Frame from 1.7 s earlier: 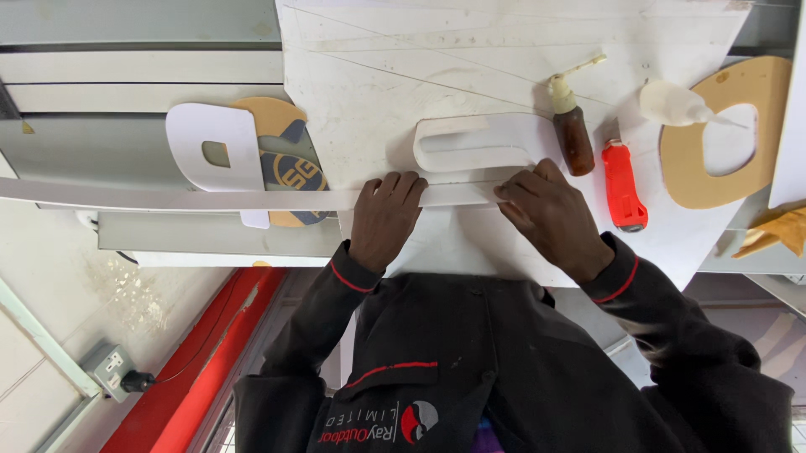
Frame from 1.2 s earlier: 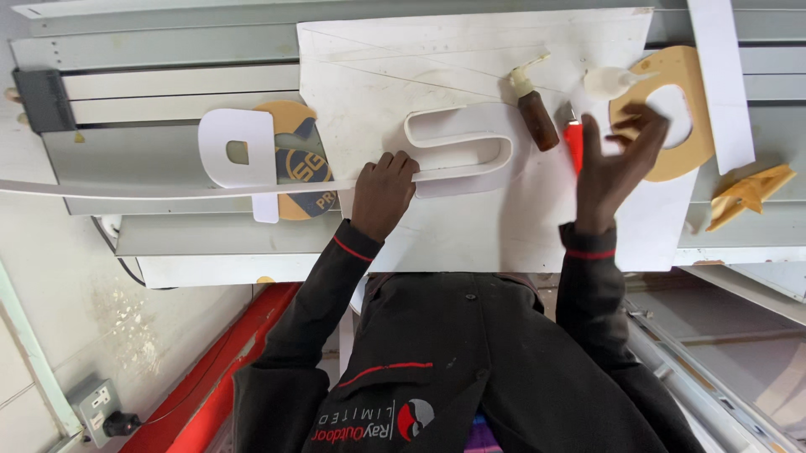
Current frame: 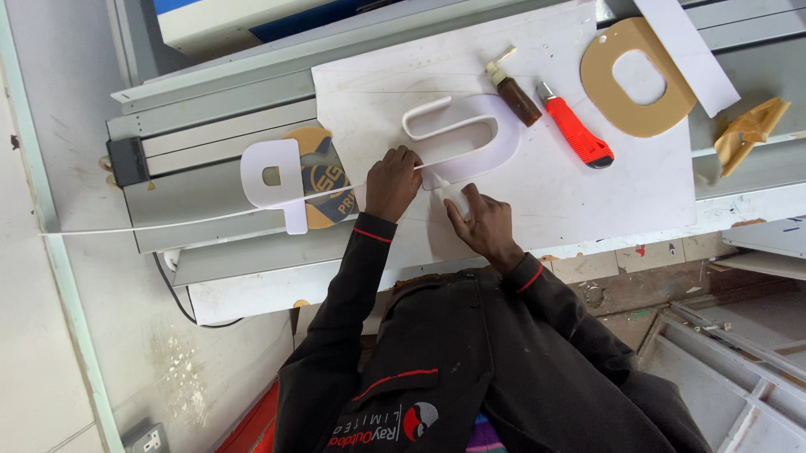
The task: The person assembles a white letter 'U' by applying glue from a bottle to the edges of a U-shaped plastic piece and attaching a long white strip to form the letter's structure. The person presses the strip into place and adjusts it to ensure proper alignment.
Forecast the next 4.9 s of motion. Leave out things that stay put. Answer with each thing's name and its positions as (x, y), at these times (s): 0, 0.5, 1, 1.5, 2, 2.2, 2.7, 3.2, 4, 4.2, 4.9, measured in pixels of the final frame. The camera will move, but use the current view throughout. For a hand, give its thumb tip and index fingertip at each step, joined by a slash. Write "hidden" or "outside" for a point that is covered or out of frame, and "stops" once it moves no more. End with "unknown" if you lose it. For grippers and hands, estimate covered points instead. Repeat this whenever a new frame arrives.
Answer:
long white plastic strip: (239, 211) (237, 213) (239, 211) (235, 214) (235, 215) (232, 215) (232, 220) (234, 217) (230, 220) stops
translucent white glue bottle: (455, 199) (460, 197) (476, 196) (453, 199) (562, 145) (565, 56) (561, 67) stops
brown spray bottle: (516, 98) (516, 98) (516, 98) (516, 98) (516, 98) (516, 98) (515, 93) (491, 193) (487, 176) (488, 175) (507, 103)
right hand: (445, 201)/(463, 198) (453, 199)/(470, 198) (471, 196)/(487, 196) (444, 201)/(462, 199) (546, 145)/(567, 139) (561, 65)/(577, 43) (500, 102)/(520, 86) (462, 188)/(486, 201) (465, 172)/(487, 158) (468, 171)/(487, 157) (505, 142)/(507, 132)

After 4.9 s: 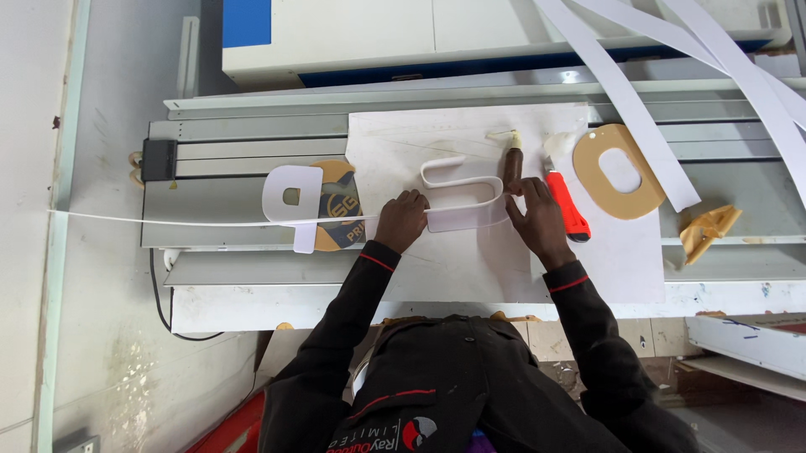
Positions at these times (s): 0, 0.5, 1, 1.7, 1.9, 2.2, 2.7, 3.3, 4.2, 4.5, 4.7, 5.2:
white U-shaped plastic letter: (469, 191) (469, 191) (469, 191) (469, 191) (469, 191) (469, 191) (469, 191) (469, 191) (481, 216) (482, 213) (487, 212) (486, 205)
long white plastic strip: (246, 224) (249, 223) (245, 222) (244, 224) (244, 225) (247, 228) (246, 224) (248, 226) (265, 206) (263, 173) (264, 165) (274, 148)
brown spray bottle: (513, 167) (513, 168) (513, 168) (513, 168) (513, 168) (513, 168) (513, 168) (523, 150) stops
left hand: (424, 214)/(422, 209) (425, 214)/(423, 209) (425, 215)/(421, 211) (426, 214)/(422, 209) (426, 215)/(422, 210) (426, 218)/(423, 211) (425, 212)/(423, 205) (434, 233)/(425, 209) (431, 228)/(436, 206) (431, 228)/(436, 205) (433, 223)/(436, 205) (430, 207)/(432, 199)
right hand: (508, 198)/(510, 189) (469, 234)/(473, 228) (464, 228)/(471, 227) (464, 229)/(472, 227) (465, 230)/(471, 228) (477, 234)/(482, 231) (507, 223)/(514, 218) (526, 164)/(542, 160) (512, 266)/(535, 242) (508, 236)/(515, 227) (453, 214)/(463, 209) (454, 214)/(457, 209)

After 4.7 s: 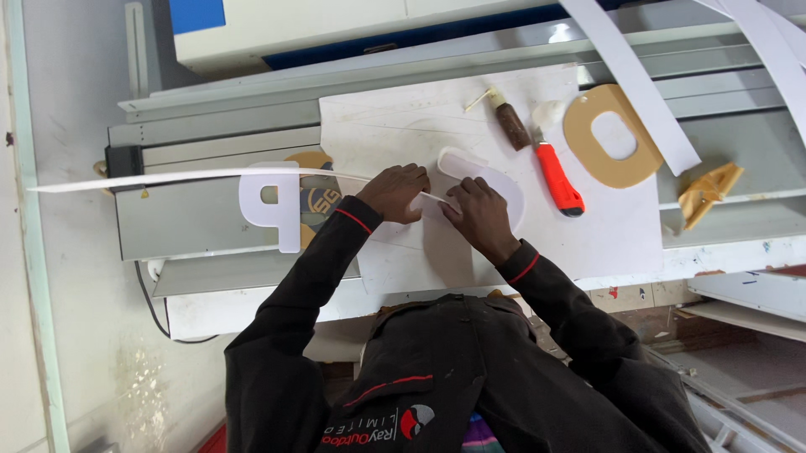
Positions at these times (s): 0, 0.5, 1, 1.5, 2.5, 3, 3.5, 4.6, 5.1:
white U-shaped plastic letter: (476, 196) (474, 182) (477, 178) (477, 176) (473, 173) (473, 170) (471, 169) (465, 164) (461, 159)
long white plastic strip: (233, 172) (242, 151) (258, 147) (258, 147) (261, 167) (297, 206) (303, 204) (310, 208) (322, 214)
left hand: (421, 213)/(423, 193) (416, 196)/(418, 187) (413, 204)/(416, 191) (411, 194)/(415, 186) (414, 197)/(413, 188) (418, 200)/(414, 191) (417, 200)/(413, 191) (414, 190)/(412, 187) (407, 185)/(412, 182)
right hand: (440, 204)/(450, 197) (442, 202)/(445, 196) (434, 208)/(441, 195) (432, 199)/(440, 193) (428, 195)/(437, 188) (436, 183)/(438, 188) (433, 184)/(434, 186) (427, 187)/(429, 183) (426, 180)/(429, 185)

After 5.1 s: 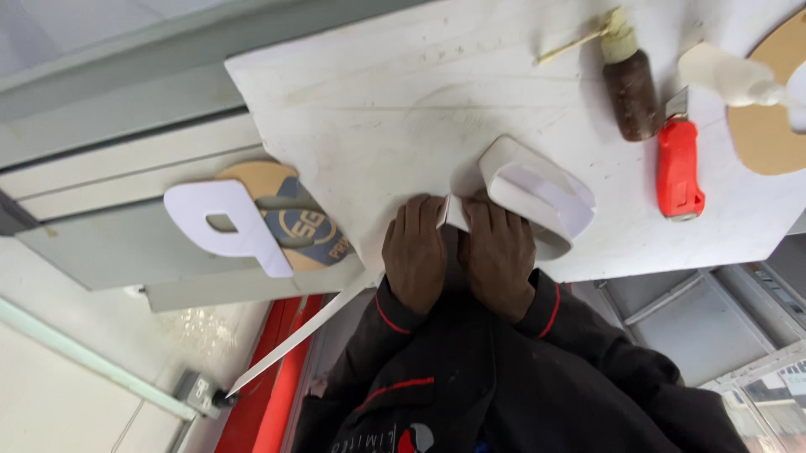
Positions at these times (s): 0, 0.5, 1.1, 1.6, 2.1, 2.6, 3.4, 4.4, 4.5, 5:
white U-shaped plastic letter: (533, 201) (531, 188) (535, 182) (536, 182) (535, 192) (530, 198) (526, 201) (529, 198) (529, 217) (517, 221)
long white plastic strip: (321, 316) (294, 329) (178, 273) (184, 298) (241, 333) (264, 300) (283, 282) (222, 366) (224, 365) (248, 374)
left hand: (432, 210)/(439, 201) (427, 207)/(436, 193) (436, 196)/(433, 192) (418, 208)/(407, 210) (421, 221)/(431, 210) (427, 219)/(437, 208) (436, 221)/(449, 205) (420, 254)/(414, 241) (419, 268)/(419, 255) (454, 299)/(453, 290)
right hand: (465, 205)/(468, 207) (468, 208)/(472, 206) (469, 215)/(475, 215) (467, 213)/(475, 212) (466, 239)/(472, 229) (478, 230)/(467, 210) (472, 226)/(467, 213) (464, 249)/(474, 233) (469, 274)/(475, 259) (463, 340)/(465, 335)

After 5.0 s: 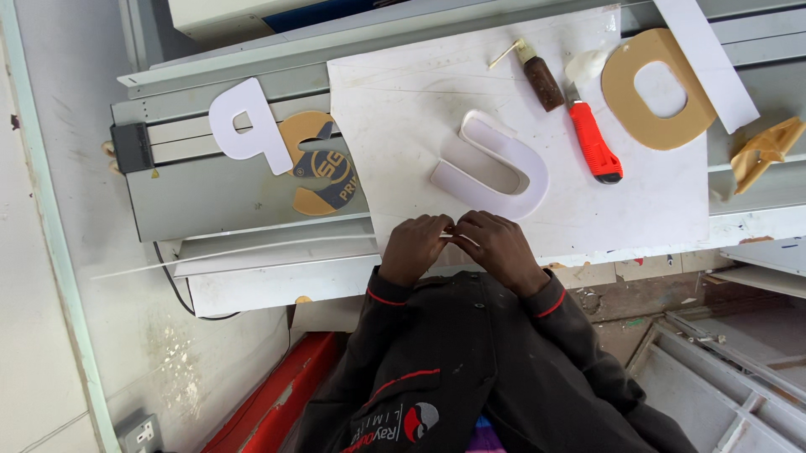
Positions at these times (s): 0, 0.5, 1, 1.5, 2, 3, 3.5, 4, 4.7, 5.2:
white U-shaped plastic letter: (492, 167) (492, 167) (492, 167) (492, 167) (492, 167) (485, 168) (461, 168) (451, 167) stops
long white plastic strip: (271, 244) (290, 242) (348, 244) (392, 248) (383, 251) (160, 256) (425, 210) (475, 281) (485, 237) (322, 310)
left hand: (448, 238)/(448, 225) (417, 240)/(411, 227) (464, 251)/(467, 215) (498, 243)/(503, 206) (464, 260)/(434, 219) (154, 229)/(110, 203) (434, 251)/(421, 217) (472, 287)/(490, 247) (482, 246)/(486, 219) (454, 243)/(472, 231)
right hand: (452, 235)/(454, 235) (473, 239)/(481, 240) (540, 230)/(537, 235) (607, 207)/(582, 204) (583, 224)/(573, 205) (519, 201)/(518, 181) (474, 219)/(468, 184) (574, 163)/(620, 127) (505, 198)/(529, 163) (513, 222)/(498, 213)

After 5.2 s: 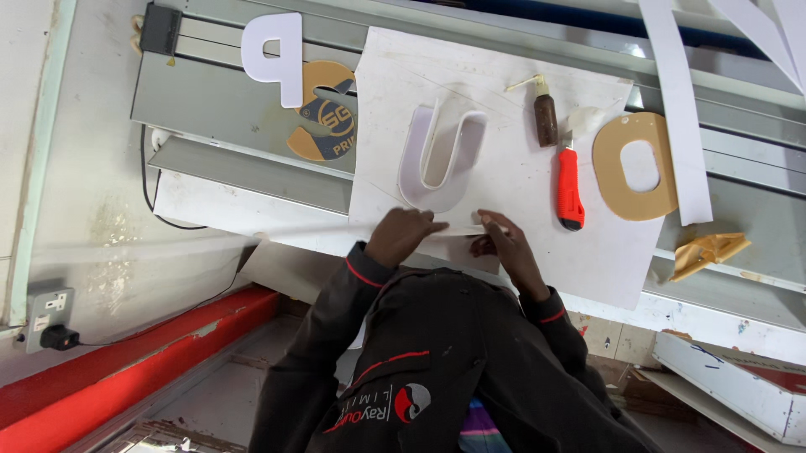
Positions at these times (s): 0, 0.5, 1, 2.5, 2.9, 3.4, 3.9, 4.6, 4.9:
white U-shaped plastic letter: (441, 154) (441, 154) (441, 154) (458, 150) (459, 144) (461, 136) (472, 135) stops
long white plastic strip: (277, 235) (319, 119) (295, 128) (315, 224) (321, 217) (318, 209) (332, 201) stops
left hand: (420, 226)/(440, 221) (451, 250)/(460, 241) (466, 235)/(458, 226) (448, 193)/(447, 187) (462, 186)/(455, 185) (467, 180)/(459, 179) (464, 177)/(454, 171) (450, 188)/(457, 176) (461, 232)/(465, 189)
right hand: (475, 218)/(467, 210) (468, 226)/(457, 247) (472, 219)/(469, 217) (470, 180)/(499, 174) (467, 171)/(497, 168) (485, 161)/(501, 165) (490, 160)/(504, 164) stops

